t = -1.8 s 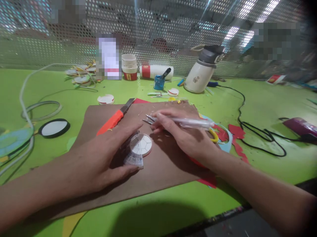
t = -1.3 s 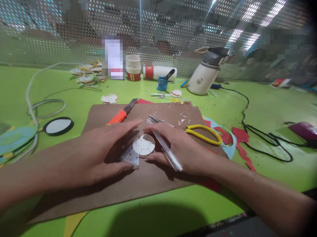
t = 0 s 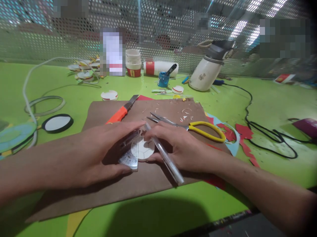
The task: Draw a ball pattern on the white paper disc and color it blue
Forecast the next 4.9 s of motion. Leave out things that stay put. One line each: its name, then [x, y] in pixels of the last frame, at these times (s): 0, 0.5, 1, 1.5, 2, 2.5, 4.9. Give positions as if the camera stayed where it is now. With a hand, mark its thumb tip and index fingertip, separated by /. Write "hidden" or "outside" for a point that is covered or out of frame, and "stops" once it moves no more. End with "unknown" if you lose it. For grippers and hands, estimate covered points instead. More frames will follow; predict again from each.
clear plastic pen: [164, 155] [165, 153] [167, 148] [161, 156] [161, 155] [165, 149] [177, 126]
clear plastic protractor: [129, 154] [135, 155] [136, 154] [135, 153] [135, 154] hidden [136, 155]
left hand: [131, 164]/[146, 126] [136, 168]/[148, 127] stops
right hand: [141, 160]/[142, 145] [146, 158]/[140, 144] [147, 159]/[141, 140] [143, 161]/[138, 144] [143, 161]/[136, 143] [146, 156]/[139, 139] [148, 134]/[158, 138]

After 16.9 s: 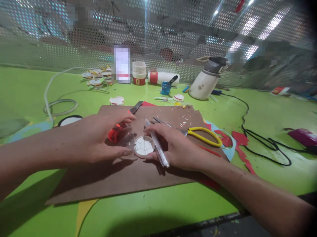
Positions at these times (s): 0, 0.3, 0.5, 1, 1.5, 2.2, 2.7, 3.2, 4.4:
clear plastic pen: [157, 144] [161, 140] [171, 132] [168, 141] [168, 142] [182, 127] [176, 131] [175, 134] [172, 135]
clear plastic protractor: [127, 143] [136, 148] [138, 150] [140, 151] stops
left hand: [132, 149]/[133, 129] [142, 157]/[145, 131] [144, 159]/[147, 133] [145, 163]/[150, 131] [144, 162]/[151, 130] [143, 162]/[138, 149] [142, 161]/[139, 148] [147, 162]/[148, 145] [145, 161]/[145, 149]
right hand: [141, 158]/[141, 136] [145, 154]/[141, 132] [155, 135]/[148, 126] [154, 139]/[146, 139] [153, 139]/[147, 141] [157, 129]/[161, 141] [153, 133]/[157, 141] [151, 135]/[154, 146] [147, 135]/[152, 146]

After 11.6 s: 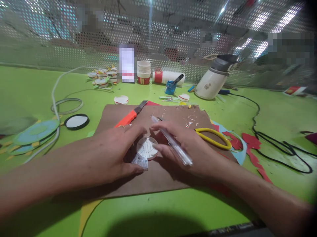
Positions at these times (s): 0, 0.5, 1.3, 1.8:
clear plastic pen: [171, 141] [183, 131] [179, 136] [178, 136]
right hand: [153, 146]/[147, 131] [151, 135]/[154, 140] [146, 142]/[153, 150] [147, 141]/[150, 150]

